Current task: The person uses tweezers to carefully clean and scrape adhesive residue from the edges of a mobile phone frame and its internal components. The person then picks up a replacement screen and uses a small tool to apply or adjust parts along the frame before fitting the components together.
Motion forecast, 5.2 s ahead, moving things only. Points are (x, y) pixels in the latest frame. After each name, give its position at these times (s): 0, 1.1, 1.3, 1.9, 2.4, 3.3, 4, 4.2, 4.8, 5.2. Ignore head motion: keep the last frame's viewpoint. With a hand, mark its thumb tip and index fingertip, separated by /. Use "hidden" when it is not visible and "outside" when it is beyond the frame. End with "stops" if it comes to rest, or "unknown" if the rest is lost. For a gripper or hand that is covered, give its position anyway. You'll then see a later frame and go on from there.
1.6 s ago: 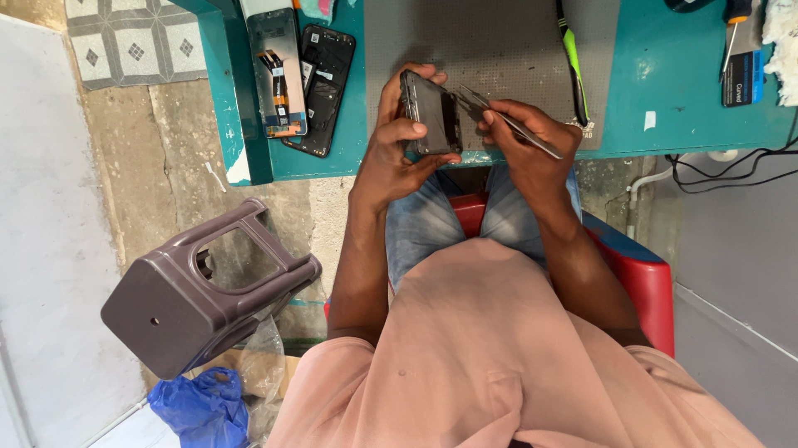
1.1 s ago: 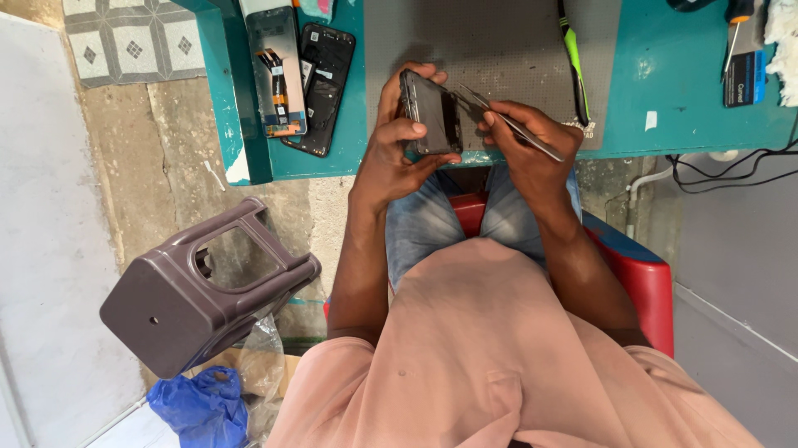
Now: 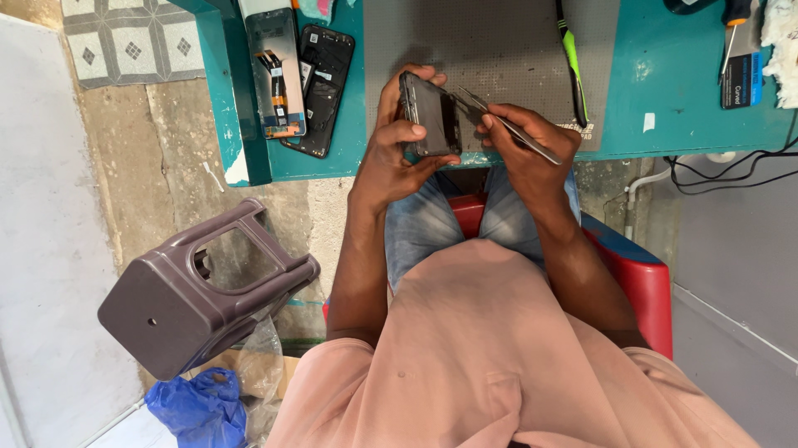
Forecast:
right hand: (487, 116)/(492, 102) (480, 115)/(484, 96) (472, 116)/(476, 94) (477, 118)/(488, 97) (477, 122)/(481, 101) (477, 130)/(483, 101) (481, 123)/(484, 101) stops

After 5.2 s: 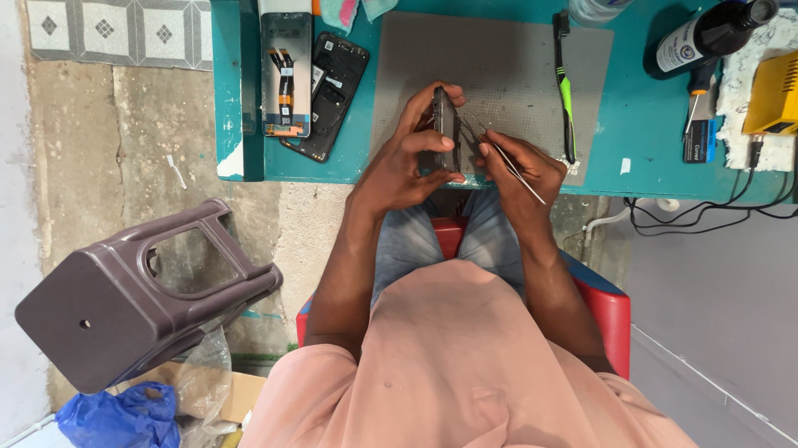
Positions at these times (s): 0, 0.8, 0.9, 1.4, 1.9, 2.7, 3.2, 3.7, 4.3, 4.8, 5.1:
phone frame with grey inner plate: (446, 128) (446, 129) (445, 129) (443, 130) (413, 128) stops
metal tweezers: (503, 159) (505, 153) (507, 153) (506, 154) (508, 158) (512, 160) (508, 164) (503, 187) (503, 185) (501, 174) (501, 176)
left hand: (467, 184)/(452, 145) (466, 183)/(449, 142) (465, 182)/(448, 142) (464, 186)/(446, 141) (441, 176)/(354, 80) (437, 176)/(395, 99) (438, 171)/(397, 95) (439, 170)/(398, 94) stops
right hand: (484, 147)/(490, 129) (486, 142)/(491, 126) (488, 142)/(491, 127) (486, 143)/(489, 127) (487, 144)/(492, 126) (494, 145)/(498, 128) (488, 150)/(493, 133) (483, 173)/(490, 157) (483, 172)/(491, 157) (482, 162)/(488, 146) (481, 165)/(486, 151)

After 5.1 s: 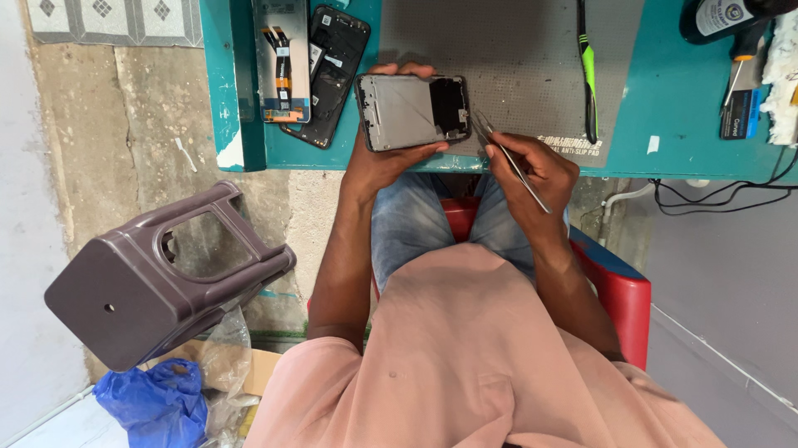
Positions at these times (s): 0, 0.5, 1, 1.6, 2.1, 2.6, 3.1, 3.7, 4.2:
phone frame with grey inner plate: (414, 111) (414, 109) (436, 100) (450, 93) stops
metal tweezers: (511, 161) (513, 166) (511, 164) (506, 165) (506, 166) (504, 171) (501, 176) (508, 170) (509, 171)
left hand: (449, 152)/(403, 69) (452, 147)/(383, 57) (463, 149)/(428, 64) (466, 146)/(458, 57) (466, 145)/(464, 59) (465, 146)/(465, 58) (463, 146)/(461, 58) stops
right hand: (490, 148)/(495, 132) (491, 151)/(498, 135) (489, 152)/(494, 136) (486, 153)/(490, 138) (487, 155)/(490, 142) (485, 158)/(487, 145) (481, 163)/(485, 149) (490, 159)/(492, 145) (488, 158)/(490, 147)

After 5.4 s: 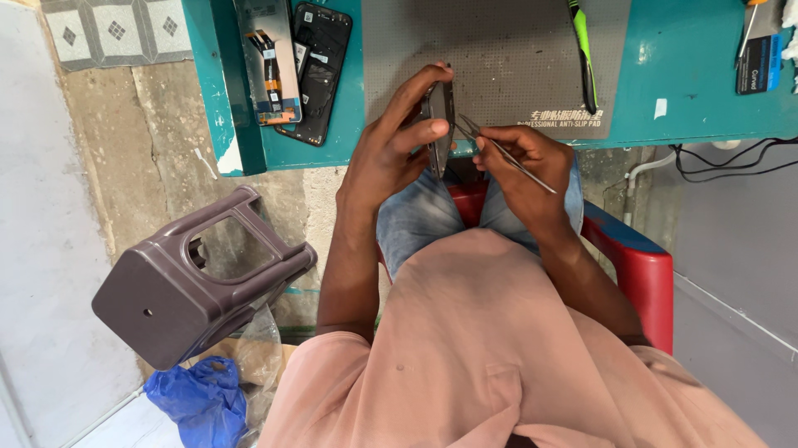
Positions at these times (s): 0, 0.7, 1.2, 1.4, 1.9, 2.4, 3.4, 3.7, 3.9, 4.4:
phone frame with grey inner plate: (440, 119) (433, 109) (429, 108) (428, 111) (451, 120) (450, 98) (435, 96) stops
metal tweezers: (506, 153) (496, 163) (500, 165) (503, 164) (528, 164) (512, 158) (475, 153) (476, 147) (496, 151) (533, 144)
left hand: (434, 139)/(444, 120) (457, 134)/(432, 93) (458, 135)/(423, 90) (457, 139)/(415, 95) (438, 135)/(449, 106) (446, 141)/(361, 64) (460, 179)/(444, 38) (455, 179)/(444, 32) (454, 179)/(444, 32) (457, 186)/(442, 36)
right hand: (481, 141)/(481, 130) (474, 147)/(477, 135) (478, 152)/(481, 138) (480, 152)/(484, 136) (484, 190)/(494, 143) (482, 153)/(486, 134) (448, 162)/(454, 132) (449, 154)/(454, 124) (464, 168)/(469, 134) (534, 147)/(514, 98)

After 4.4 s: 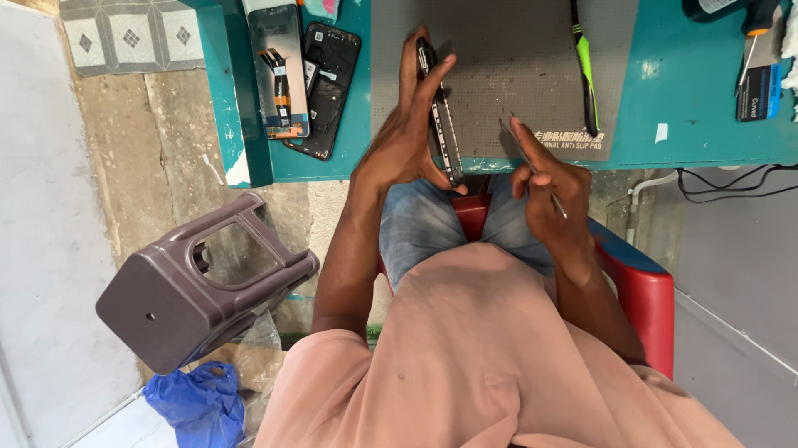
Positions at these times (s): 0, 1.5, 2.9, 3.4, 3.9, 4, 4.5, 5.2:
metal tweezers: (535, 168) (495, 172) (501, 13) (491, 16) stops
left hand: (460, 204)/(448, 61) (463, 204)/(450, 85) (470, 200)/(429, 49) stops
right hand: (536, 173)/(517, 122) (478, 163)/(485, 149) (467, 37)/(491, 8) (459, 40)/(489, 7) (454, 38)/(485, 6) (456, 38)/(487, 5) (456, 39)/(485, 5) (457, 50)/(486, 10)

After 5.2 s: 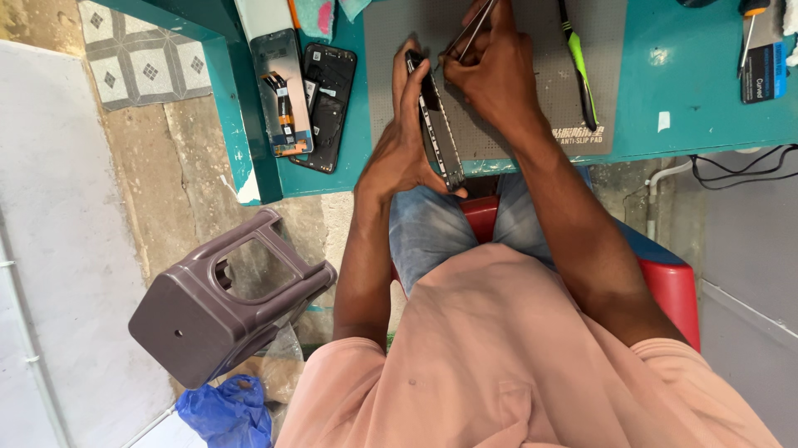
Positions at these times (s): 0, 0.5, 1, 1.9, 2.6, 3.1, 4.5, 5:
phone frame with grey inner plate: (436, 121) (425, 118) (398, 173) (417, 255) (413, 259) (415, 254) (398, 259) (396, 262)
metal tweezers: (471, 25) (504, 37) (490, 52) stops
green and black toothbrush: (576, 51) (576, 51) (580, 57) (576, 158) (588, 172) (580, 146) (576, 118) (560, 116)
left hand: (461, 205)/(418, 62) (454, 200)/(387, 56) (372, 256)/(383, 93) (408, 236)/(426, 165) (405, 222)/(417, 177) (413, 227)/(418, 172) (394, 262)/(417, 170) (367, 351)/(388, 202)
right hand: (446, 57)/(471, 17) (499, 75)/(513, 37) (577, 75)/(577, 57) (520, 182)/(498, 179) (549, 198)/(516, 197) (550, 179)/(508, 175) (498, 167)/(542, 140) (496, 165)/(534, 129)

